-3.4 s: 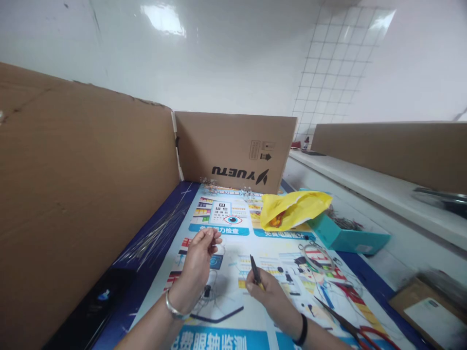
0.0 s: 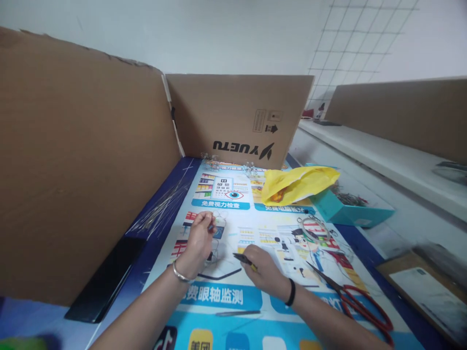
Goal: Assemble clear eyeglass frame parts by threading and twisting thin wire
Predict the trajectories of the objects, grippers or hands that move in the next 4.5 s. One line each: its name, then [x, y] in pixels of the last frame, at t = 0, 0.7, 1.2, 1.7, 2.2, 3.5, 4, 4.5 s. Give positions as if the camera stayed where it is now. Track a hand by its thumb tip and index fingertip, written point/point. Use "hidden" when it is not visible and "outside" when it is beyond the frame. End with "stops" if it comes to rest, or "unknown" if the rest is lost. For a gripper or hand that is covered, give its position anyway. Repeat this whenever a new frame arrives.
yellow-handled needle-nose pliers: [246, 261] [240, 260] [240, 259] [260, 239] [257, 240] [262, 235] [260, 234] [255, 241]
thin straight wire strand: [214, 223] [214, 221] [217, 219] [213, 216] [208, 213] [228, 242] hidden hidden
right hand: [244, 263]/[244, 268] [243, 266]/[243, 266] [243, 265]/[244, 264] [254, 244]/[254, 246] [252, 246]/[253, 247] [253, 241]/[255, 245] [252, 240]/[253, 244] [249, 245]/[248, 242]

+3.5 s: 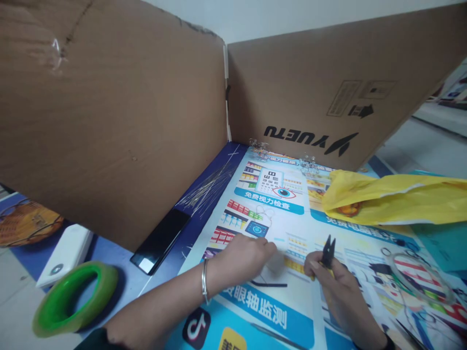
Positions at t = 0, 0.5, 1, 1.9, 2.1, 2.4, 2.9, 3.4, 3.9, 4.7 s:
yellow-handled needle-nose pliers: [328, 258] [325, 254] [316, 261] [298, 264] [296, 263] [294, 263] [286, 274] [288, 272] [337, 259] [296, 279]
small twisted wire frame piece: hidden [246, 253] [246, 253] [246, 253] [246, 253] [246, 253] [246, 253] [246, 253] [254, 247] [278, 276]
left hand: [256, 249]/[263, 251] [221, 211]/[217, 214] [252, 241]/[249, 244] [254, 236]/[252, 238] [253, 238]/[252, 239] [248, 237]/[250, 244] [258, 239]/[253, 241] [261, 241]/[255, 240] [262, 244]/[256, 245] [291, 278]/[302, 289]
right hand: [313, 261]/[312, 265] [311, 258]/[310, 263] [307, 263]/[304, 258] [296, 268]/[293, 261] [296, 268]/[293, 261] [294, 272]/[294, 261] [287, 283]/[286, 271] [289, 281]/[287, 270] [354, 275]/[347, 271] [302, 285]/[293, 279]

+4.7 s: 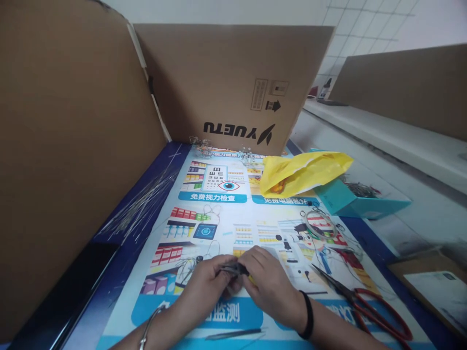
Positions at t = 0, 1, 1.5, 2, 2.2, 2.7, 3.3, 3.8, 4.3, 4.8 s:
yellow-handled needle-nose pliers: [241, 269] [251, 256] [242, 263] [241, 269] stops
small twisted wire frame piece: [231, 270] [235, 263] [226, 244] [226, 248] [226, 249] [225, 251] [225, 254] [226, 250] [227, 250] [228, 253]
left hand: [234, 272]/[244, 279] [234, 257]/[244, 259] [219, 244]/[226, 246] [222, 247]/[228, 248] [221, 250]/[228, 249] [221, 251]/[224, 252] [222, 250]/[226, 253] [222, 249]/[226, 251] [222, 250]/[226, 252] [223, 255]/[222, 258]
right hand: [246, 273]/[238, 271] [245, 259]/[245, 259] [241, 271]/[239, 286] [237, 276]/[242, 294] [238, 277]/[241, 290] [238, 278]/[249, 295] [239, 278]/[249, 293] [238, 277]/[246, 292] [236, 275]/[247, 290] [235, 278]/[251, 289]

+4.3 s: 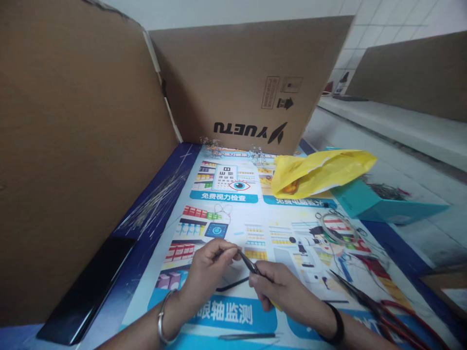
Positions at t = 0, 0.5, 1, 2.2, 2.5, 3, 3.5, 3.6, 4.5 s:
small twisted wire frame piece: [239, 250] [237, 255] [236, 257] [239, 251] [238, 256] [238, 253] [238, 250] [238, 249] [237, 261]
left hand: [234, 250]/[238, 252] [235, 254]/[234, 258] [238, 251]/[234, 256] [236, 250]/[238, 251] [235, 251]/[235, 255] [234, 247]/[235, 252] [236, 248]/[236, 252] [236, 249]/[236, 253] [237, 256]/[239, 269]
right hand: [248, 276]/[260, 292] [248, 279]/[264, 291] [253, 280]/[265, 290] [252, 276]/[262, 290] [251, 281]/[263, 292] [252, 278]/[263, 292] [252, 275]/[261, 290] [252, 275]/[261, 290] [253, 285]/[270, 293]

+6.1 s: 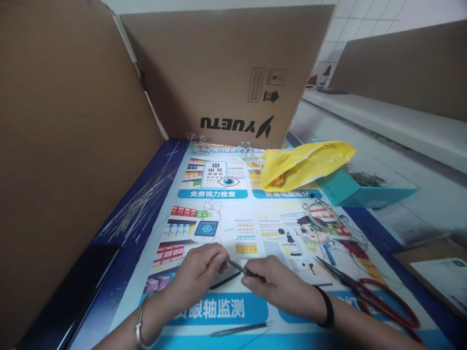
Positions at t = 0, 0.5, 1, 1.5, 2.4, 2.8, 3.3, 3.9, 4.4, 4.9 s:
yellow-handled needle-nose pliers: [245, 271] [248, 265] [246, 266] [247, 265] [246, 269] [247, 275] [248, 260] [254, 246] [249, 259] [250, 255]
small twisted wire frame piece: [227, 258] [228, 251] [228, 252] [228, 251] [227, 255] [226, 264] [230, 245] [235, 253] [238, 261] [231, 253]
left hand: [225, 253]/[228, 268] [226, 251]/[233, 261] [229, 249]/[234, 258] [228, 250]/[233, 263] [223, 258]/[228, 263] [223, 263]/[219, 281] [225, 247]/[232, 242] [227, 256]/[230, 263] [237, 260]/[238, 267] [228, 251]/[229, 263]
right hand: [244, 279]/[262, 286] [247, 274]/[262, 283] [246, 273]/[261, 284] [247, 272]/[259, 283] [244, 275]/[260, 283] [248, 283]/[263, 288] [246, 268]/[263, 276] [247, 257]/[251, 261] [246, 262]/[246, 263] [244, 262]/[248, 267]

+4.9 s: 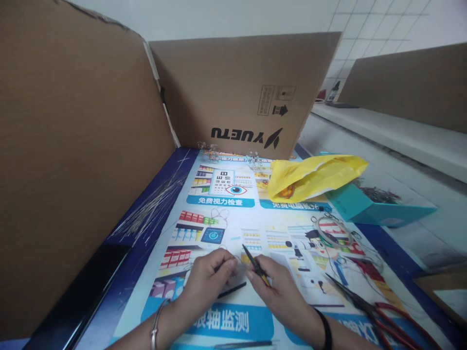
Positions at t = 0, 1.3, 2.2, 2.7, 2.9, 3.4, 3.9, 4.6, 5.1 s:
yellow-handled needle-nose pliers: [256, 265] [248, 277] [247, 276] [247, 276] [248, 275] [247, 281] [249, 287] [253, 280] [249, 272]
small twisted wire frame piece: [237, 262] [232, 256] [232, 256] [233, 257] [233, 256] [231, 260] [227, 270] [233, 259] [234, 253]
left hand: [234, 259]/[235, 272] [228, 252]/[232, 257] [230, 252]/[231, 259] [229, 254]/[231, 261] [230, 257]/[232, 261] [226, 261]/[232, 261] [231, 266]/[227, 267] [233, 256]/[225, 260] [232, 250]/[224, 256]
right hand: [250, 272]/[254, 278] [246, 282]/[251, 299] [247, 282]/[251, 299] [247, 282]/[250, 299] [246, 280]/[250, 298] [246, 286]/[253, 304] [247, 296]/[263, 309] [249, 282]/[262, 298] [247, 277]/[257, 295]

